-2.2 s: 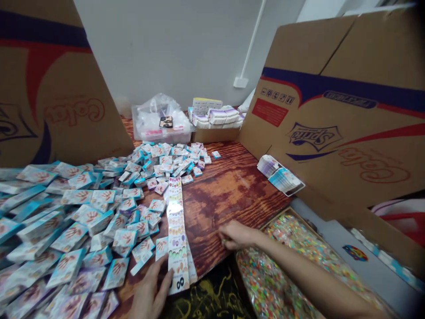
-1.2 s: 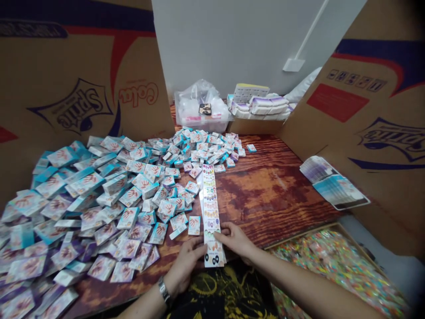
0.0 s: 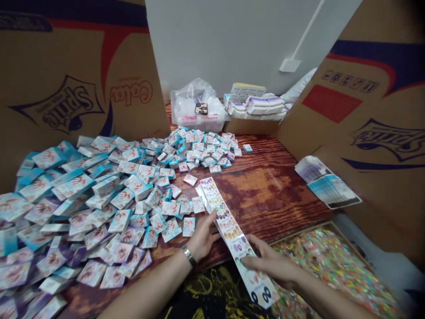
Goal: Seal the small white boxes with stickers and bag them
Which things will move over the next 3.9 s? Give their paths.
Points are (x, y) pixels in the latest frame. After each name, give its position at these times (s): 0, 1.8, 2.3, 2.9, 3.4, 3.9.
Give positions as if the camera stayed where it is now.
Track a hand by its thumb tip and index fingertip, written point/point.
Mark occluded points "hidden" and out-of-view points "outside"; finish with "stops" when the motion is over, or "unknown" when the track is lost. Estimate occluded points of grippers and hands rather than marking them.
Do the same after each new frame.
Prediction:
stack of long sticker strips: (229, 232) (309, 179) (307, 173) stops
right hand: (243, 260)/(238, 245) (320, 200)/(315, 195) (315, 206)/(316, 194) (271, 204)/(270, 190) (188, 227)/(175, 220) (185, 231)/(173, 225)

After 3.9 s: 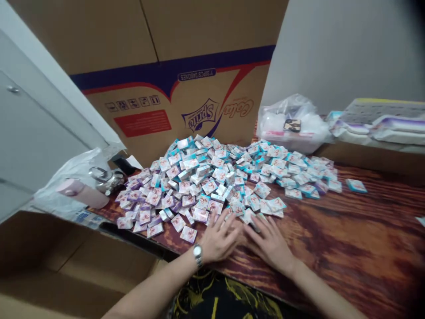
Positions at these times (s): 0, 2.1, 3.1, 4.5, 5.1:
stack of clear plastic bags: hidden hidden outside (352, 298) (345, 299)
left hand: (236, 242)/(244, 226) (273, 285)/(292, 299) (369, 293)/(348, 257) (323, 250)/(317, 247) (323, 250)/(317, 249)

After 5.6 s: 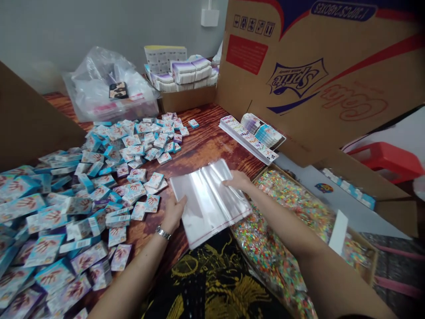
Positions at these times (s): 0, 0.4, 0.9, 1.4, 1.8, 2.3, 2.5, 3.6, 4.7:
left hand: (190, 196)/(187, 191) (188, 203)/(185, 199) (189, 200)/(185, 195) (176, 203)/(174, 194) (203, 233)/(204, 223) (198, 229)/(205, 221) (197, 228)/(205, 222) (196, 231)/(201, 228) (191, 200)/(193, 200)
right hand: (223, 182)/(229, 176) (226, 179)/(229, 175) (211, 233)/(207, 215) (208, 204)/(214, 211) (213, 191)/(214, 200) (195, 235)/(191, 208) (202, 220)/(199, 217) (212, 212)/(208, 201) (215, 194)/(218, 201)

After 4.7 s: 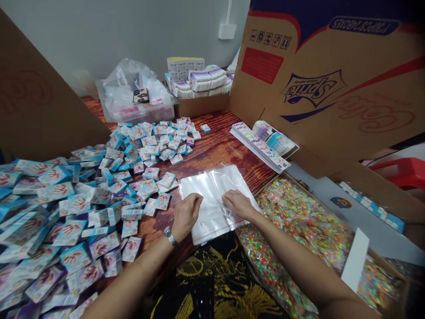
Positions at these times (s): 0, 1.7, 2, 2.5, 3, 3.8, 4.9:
stack of clear plastic bags: (217, 203) (220, 201) (221, 201) (225, 205) (239, 211) (239, 204) (229, 188)
left hand: (201, 200)/(202, 200) (203, 236)/(206, 230) (203, 236)/(207, 229) (222, 212)/(230, 204) (251, 195)/(261, 196) (256, 189)/(273, 176) (211, 223)/(225, 210)
right hand: (223, 198)/(226, 205) (250, 215)/(252, 212) (243, 215)/(241, 214) (239, 209)/(240, 204) (246, 210)/(243, 206) (240, 209)/(237, 209) (242, 196)/(242, 195)

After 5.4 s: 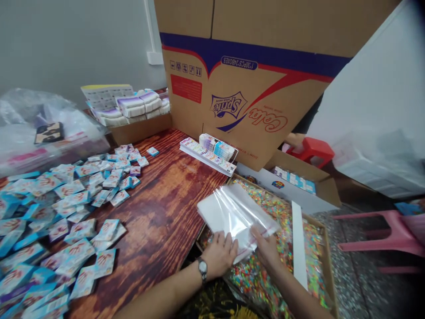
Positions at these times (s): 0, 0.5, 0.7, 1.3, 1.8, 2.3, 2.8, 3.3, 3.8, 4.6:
stack of clear plastic bags: (236, 219) (250, 224) (249, 223) (249, 225) (237, 238) stops
single clear plastic bag: hidden hidden hidden hidden hidden (238, 236) (147, 239) (141, 262) (136, 260) (127, 293)
left hand: (233, 255)/(238, 242) (224, 256)/(237, 250) (227, 261)/(239, 255) (219, 254)/(228, 248) (211, 265)/(217, 243) (198, 260)/(202, 249) (128, 272)/(132, 265) (118, 276)/(122, 277) (116, 292)/(104, 282) (157, 309)/(153, 297)
right hand: (252, 229)/(253, 228) (254, 238)/(254, 236) (257, 246)/(257, 242) (258, 256)/(257, 261) (229, 245)/(226, 233) (238, 214)/(236, 214) (152, 271)/(148, 270) (175, 244)/(170, 232) (155, 253)/(152, 251) (139, 269)/(137, 272)

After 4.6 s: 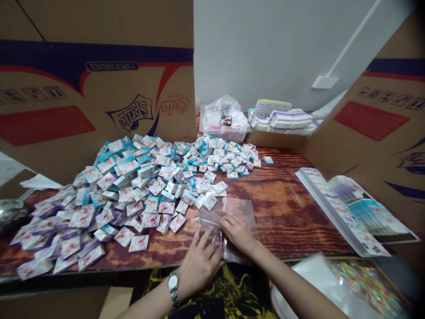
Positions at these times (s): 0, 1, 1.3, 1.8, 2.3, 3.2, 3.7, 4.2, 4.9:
bunch of small white boxes: hidden (223, 191) (225, 185) (228, 185) (226, 184) (236, 189) (230, 207) (224, 217) (226, 219)
left hand: (221, 259)/(222, 250) (216, 246)/(223, 236) (215, 246)/(221, 235) (217, 244)/(222, 236) (219, 241)/(223, 233) (217, 239)/(222, 235) (231, 203)/(230, 197) (231, 219)/(229, 208) (232, 226)/(223, 203)
right hand: (222, 225)/(219, 225) (225, 193)/(218, 193) (228, 190)/(223, 184) (231, 191)/(223, 180) (229, 191)/(223, 180) (230, 194)/(232, 184) (225, 217)/(225, 199) (218, 229)/(220, 205) (226, 227)/(220, 211)

